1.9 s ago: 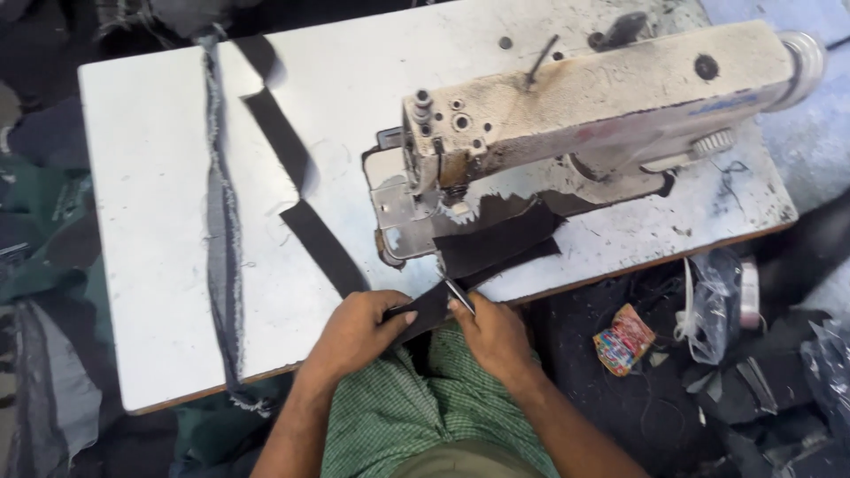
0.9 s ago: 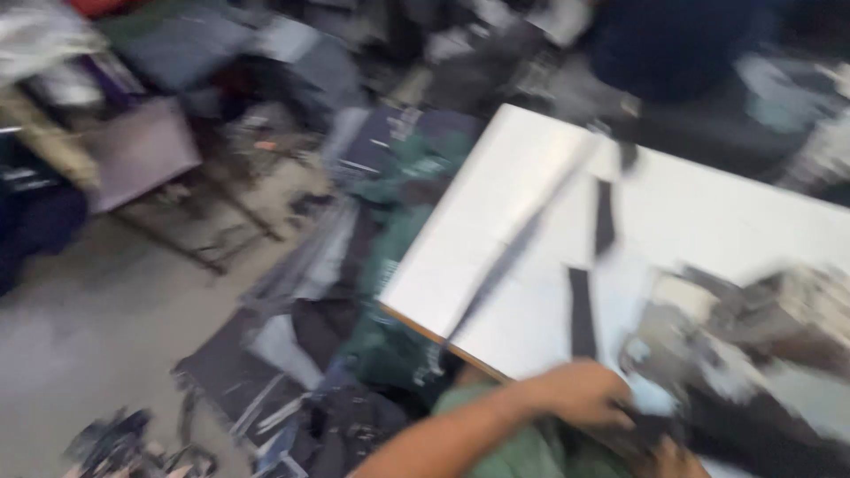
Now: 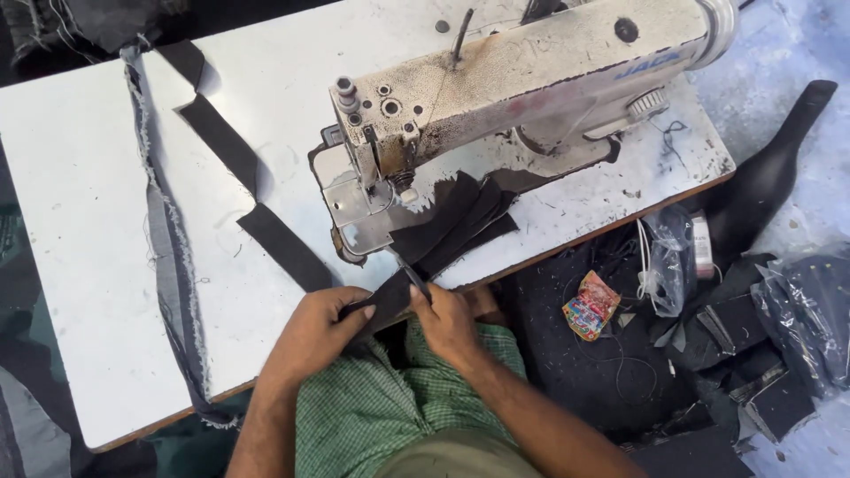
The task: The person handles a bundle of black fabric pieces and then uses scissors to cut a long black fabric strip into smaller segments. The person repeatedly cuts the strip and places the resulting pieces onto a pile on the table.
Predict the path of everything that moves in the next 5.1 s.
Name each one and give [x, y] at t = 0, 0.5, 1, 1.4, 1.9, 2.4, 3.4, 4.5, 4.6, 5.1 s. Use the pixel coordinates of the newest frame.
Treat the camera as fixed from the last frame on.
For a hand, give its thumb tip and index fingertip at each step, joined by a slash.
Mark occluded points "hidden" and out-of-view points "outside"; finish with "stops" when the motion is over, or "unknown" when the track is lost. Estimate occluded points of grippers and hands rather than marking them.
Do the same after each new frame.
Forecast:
black-handled scissors: [417, 281] [417, 290] [461, 319] [537, 192] [440, 300] [432, 285] [462, 300] [516, 228] [524, 253] [438, 289]
long black fabric strip: [280, 246] [278, 245] [300, 242] [289, 235] [300, 230] [301, 237] [273, 249] [272, 244] [272, 240] [276, 236]
left hand: [370, 311]/[374, 303] [365, 315]/[373, 301] [397, 368]/[390, 354] [384, 304]/[383, 301] [375, 309]/[376, 298] [375, 322]/[369, 319] [365, 311]/[364, 302] [368, 291]/[364, 279] [364, 286]/[364, 277] [365, 292]/[369, 282]
right hand: [411, 289]/[420, 308] [409, 295]/[417, 312] [440, 337]/[442, 332] [515, 196]/[527, 201] [439, 313]/[441, 325] [428, 298]/[429, 303] [464, 310]/[454, 314] [494, 222]/[492, 213] [513, 255]/[496, 254] [435, 302]/[437, 310]

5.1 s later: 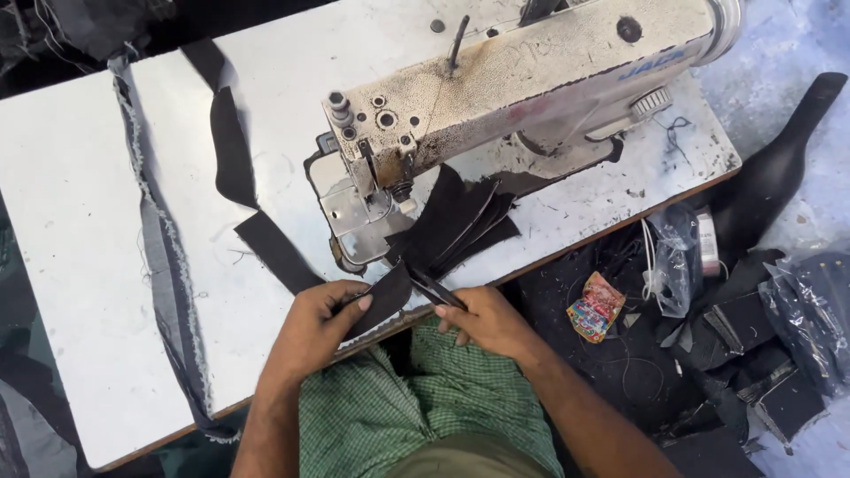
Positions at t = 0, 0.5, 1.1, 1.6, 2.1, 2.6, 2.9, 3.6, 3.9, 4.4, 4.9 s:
black-handled scissors: [441, 295] [423, 283] [560, 266] [496, 280] [429, 285] [451, 318] [565, 254] [433, 300] [414, 279] [471, 299] [505, 294]
long black fabric strip: [274, 248] [275, 252] [291, 253] [291, 265] [292, 264] [297, 267] [291, 242] [295, 246] [297, 251] [321, 244] [297, 250]
left hand: [367, 303]/[371, 292] [369, 309]/[369, 299] [348, 366]/[344, 354] [373, 311]/[372, 301] [372, 318]/[371, 305] [385, 344]/[383, 340] [383, 357]/[364, 358] [365, 302]/[368, 317] [363, 309]/[364, 331] [445, 294]/[443, 277] [405, 303]/[401, 281]
right hand: [438, 309]/[441, 316] [418, 289]/[436, 304] [526, 274]/[537, 291] [492, 278]/[485, 283] [424, 295]/[434, 314] [432, 334]/[434, 324] [530, 260]/[538, 272] [431, 313]/[426, 319] [407, 287]/[420, 310] [458, 300]/[448, 298] [467, 293]/[472, 298]

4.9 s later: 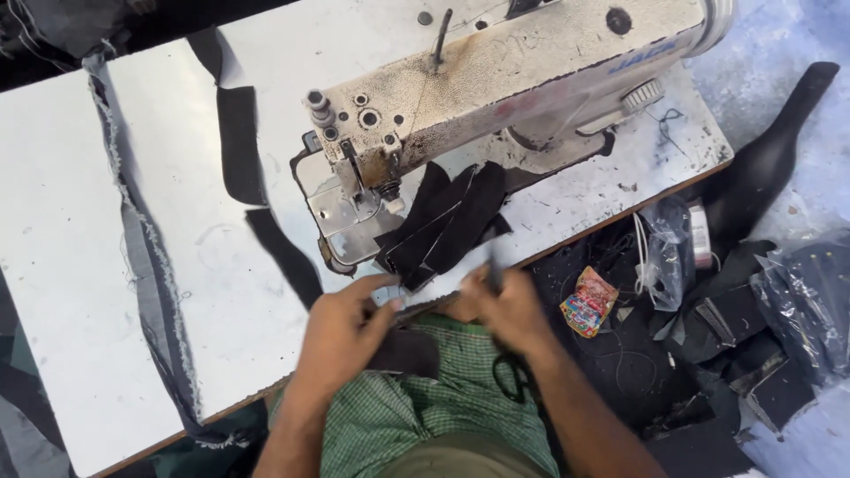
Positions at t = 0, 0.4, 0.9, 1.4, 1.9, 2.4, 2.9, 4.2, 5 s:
black-handled scissors: [498, 292] [483, 280] [494, 320] [528, 310] [527, 186] [424, 284] [425, 288] [411, 297] [431, 352]
long black fabric strip: [284, 252] [295, 238] [295, 238] [302, 254] [260, 264] [264, 260] [262, 261] [265, 226] [254, 256]
left hand: [396, 304]/[392, 281] [410, 268]/[397, 250] [396, 259]/[372, 243] [394, 346]/[376, 331] [360, 303]/[358, 294] [358, 312]/[359, 299] [352, 327]/[355, 320] [355, 319]/[350, 310] [351, 365]/[355, 356]
right hand: [460, 292]/[465, 297] [453, 247]/[456, 256] [492, 279]/[472, 291] [483, 324]/[483, 311] [517, 193]/[530, 178] [424, 301]/[433, 314] [418, 299]/[425, 309] [410, 312]/[416, 327] [416, 376]/[425, 362]

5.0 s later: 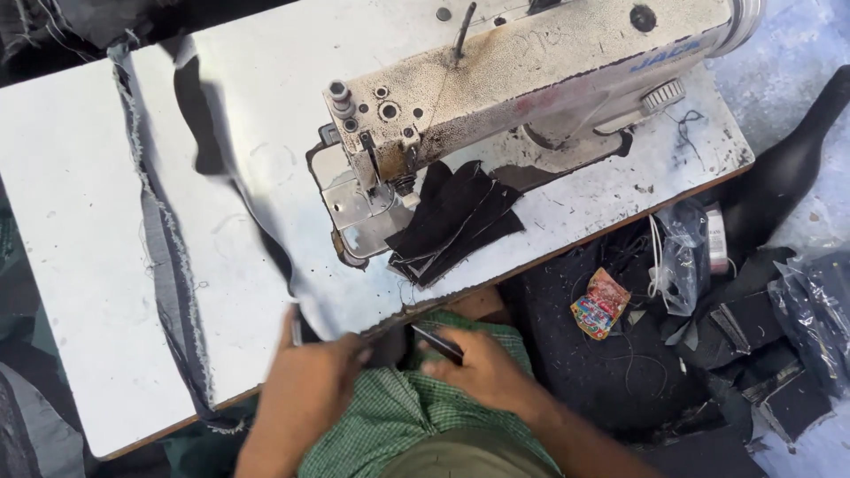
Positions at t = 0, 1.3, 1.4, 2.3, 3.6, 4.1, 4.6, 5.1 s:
black-handled scissors: [441, 345] [448, 222] [451, 220] [421, 284] [456, 297] [415, 280] [444, 320] [511, 324]
long black fabric strip: [270, 243] [269, 213] [283, 223] [281, 231] [305, 220] [304, 221] [313, 228] [306, 215]
left hand: [362, 354]/[366, 346] [363, 300]/[356, 291] [370, 303]/[365, 294] [371, 323]/[368, 315] [377, 307]/[374, 297] [374, 310]/[372, 298] [424, 274]/[391, 241] [405, 242]/[368, 244]
right hand: [425, 368]/[434, 355] [434, 236]/[448, 203] [446, 229]/[458, 199] [417, 293]/[421, 307] [457, 306]/[453, 314] [412, 285]/[426, 303] [434, 332]/[448, 331] [502, 287]/[488, 312]

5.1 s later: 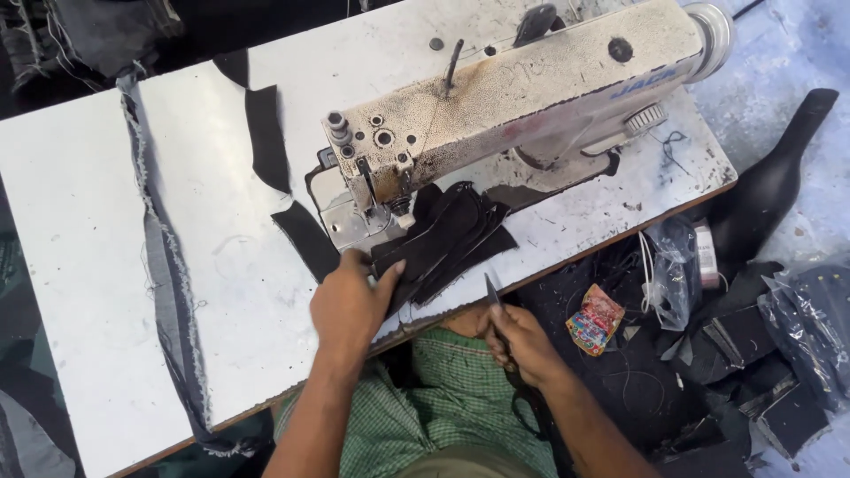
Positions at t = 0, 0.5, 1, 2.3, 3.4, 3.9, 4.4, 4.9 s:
black-handled scissors: [506, 343] [481, 356] [534, 205] [429, 332] [442, 235] [456, 234] [468, 265] [417, 301]
long black fabric strip: [304, 238] [340, 232] [281, 247] [290, 265] [302, 200] [295, 208] [292, 269] [295, 267]
left hand: [400, 263]/[364, 265] [428, 368]/[406, 360] [369, 321]/[364, 317] [358, 361]/[357, 355] [405, 276]/[384, 289] [377, 316]/[362, 320] [380, 323]/[377, 333] [370, 325]/[370, 347]
right hand: [496, 306]/[483, 331] [447, 369]/[454, 371] [501, 204]/[508, 194] [419, 346]/[419, 336] [427, 249]/[445, 220] [436, 253]/[455, 227] [473, 284]/[459, 286] [416, 311]/[425, 327]

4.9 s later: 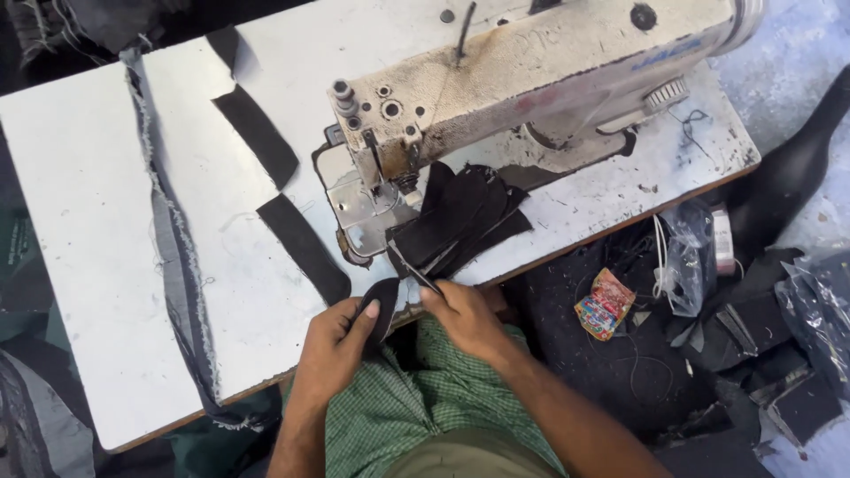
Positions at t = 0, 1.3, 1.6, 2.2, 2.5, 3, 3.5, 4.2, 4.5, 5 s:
black-handled scissors: [424, 281] [432, 284] [419, 274] [547, 206] [508, 225] [418, 281] [515, 290] [455, 287] [421, 275] [493, 328]
long black fabric strip: [301, 244] [314, 219] [306, 222] [292, 234] [305, 227] [309, 228] [299, 231] [330, 204] [326, 205] [321, 218]
left hand: [376, 304]/[376, 326] [374, 305]/[375, 296] [370, 310]/[368, 301] [368, 336]/[362, 327] [379, 303]/[375, 297] [379, 309]/[377, 303] [374, 361]/[360, 346] [377, 300]/[372, 294] [374, 305]/[369, 300] [388, 359]/[362, 340]
right hand: [423, 291]/[432, 308] [432, 294]/[440, 303] [418, 284]/[437, 301] [518, 215]/[530, 229] [509, 245]/[509, 243] [418, 290]/[430, 304] [484, 298]/[489, 302] [457, 305]/[461, 316] [420, 285]/[437, 299] [471, 345]/[472, 334]

